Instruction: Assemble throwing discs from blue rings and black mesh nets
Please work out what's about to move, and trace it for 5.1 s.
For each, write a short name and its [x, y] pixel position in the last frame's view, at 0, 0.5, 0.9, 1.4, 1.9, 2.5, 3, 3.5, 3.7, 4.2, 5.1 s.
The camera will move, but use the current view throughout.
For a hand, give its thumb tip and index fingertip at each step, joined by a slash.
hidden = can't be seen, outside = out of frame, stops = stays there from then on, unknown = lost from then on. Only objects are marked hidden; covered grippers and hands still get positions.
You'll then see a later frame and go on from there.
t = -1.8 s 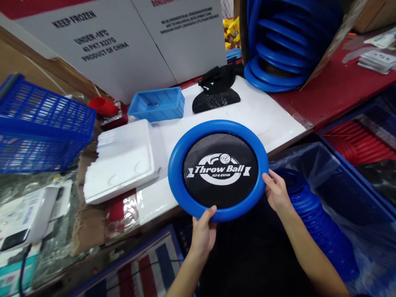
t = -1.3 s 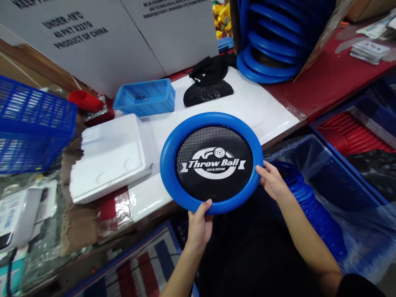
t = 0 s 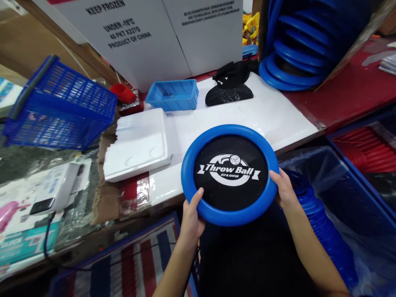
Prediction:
blue ring throwing disc with black mesh net: [230, 174] [231, 176] [230, 174] [229, 173] [243, 189] [231, 222] [224, 226] [223, 225] [218, 228] [211, 224] [212, 214]
left hand: [202, 188]/[204, 185] [197, 184]/[203, 182] [204, 188]/[201, 193] [205, 189]/[201, 195] unknown
right hand: [267, 170]/[264, 166] [268, 170]/[266, 165] [267, 173]/[267, 166] [266, 162]/[264, 159] [289, 179]/[285, 147] [256, 236]/[255, 222] [243, 245]/[238, 220] [229, 246]/[236, 227] [224, 246]/[236, 226] [214, 241]/[226, 226] [234, 219]/[236, 209]

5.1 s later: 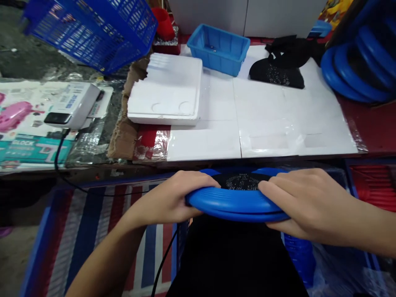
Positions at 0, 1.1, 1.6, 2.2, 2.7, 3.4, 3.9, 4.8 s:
blue ring throwing disc with black mesh net: [240, 193] [251, 198] [327, 243] hidden [332, 171] [312, 158] [311, 147] [347, 149]
left hand: [210, 202]/[220, 193] [252, 222]/[259, 207] unknown
right hand: [265, 207]/[272, 199] [264, 224]/[269, 207] unknown

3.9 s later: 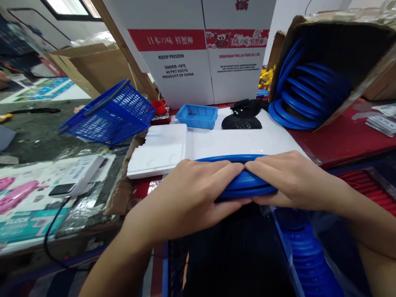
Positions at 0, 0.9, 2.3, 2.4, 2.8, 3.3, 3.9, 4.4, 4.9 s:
blue ring throwing disc with black mesh net: [238, 175] [242, 174] [241, 181] [242, 181] [237, 179] [235, 177] [238, 180] [240, 155] [229, 157]
left hand: [243, 199]/[245, 179] [237, 193]/[245, 174] [232, 199]/[239, 176] [236, 200]/[243, 179] [233, 198]/[241, 183] [227, 195]/[238, 180] [226, 211]/[215, 172] [227, 154]/[204, 139] [168, 153]/[176, 153]
right hand: [249, 193]/[249, 179] [256, 183]/[247, 168] [253, 201]/[253, 175] [250, 199]/[251, 176] [246, 204]/[247, 181] [250, 203]/[234, 176] [260, 196]/[259, 168] [262, 156]/[258, 134] [272, 152]/[272, 131]

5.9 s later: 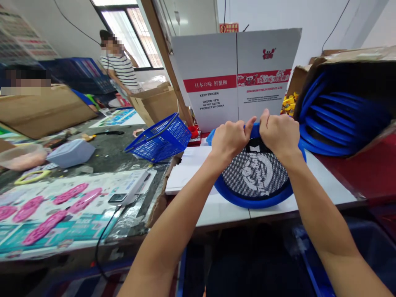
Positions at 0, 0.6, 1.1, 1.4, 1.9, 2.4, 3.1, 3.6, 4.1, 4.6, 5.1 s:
blue ring throwing disc with black mesh net: [257, 167] [271, 191] [279, 178] [285, 179] [268, 192] [275, 190] [258, 190] [257, 195] [256, 195] [264, 216] [263, 200]
left hand: [254, 120]/[243, 134] [250, 185]/[245, 170] [274, 195]/[267, 174] [279, 192]/[271, 175] [233, 212]/[231, 179] [269, 206]/[267, 184] [230, 207]/[234, 183] [258, 217]/[264, 198] [205, 206]/[209, 184] [245, 242]/[252, 211] unknown
right hand: [265, 112]/[264, 127] [318, 155]/[304, 175] [319, 155]/[293, 165] [326, 151]/[292, 163] [353, 154]/[313, 159] [322, 156]/[292, 171] [290, 201]/[296, 180] [273, 211]/[270, 195] [299, 212]/[302, 182] [292, 237]/[295, 205] [306, 213]/[318, 181]

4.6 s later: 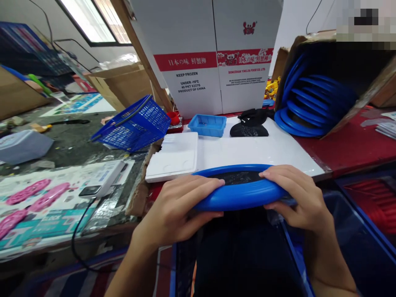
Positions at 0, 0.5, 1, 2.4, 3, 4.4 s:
blue ring throwing disc with black mesh net: [236, 186] [237, 173] [242, 166] [234, 149] [240, 153] [232, 159]
right hand: [262, 202]/[263, 173] [275, 180]/[284, 150] [283, 164]/[294, 141] [274, 146]/[281, 129] [280, 149]/[294, 131] [277, 172]/[287, 151]

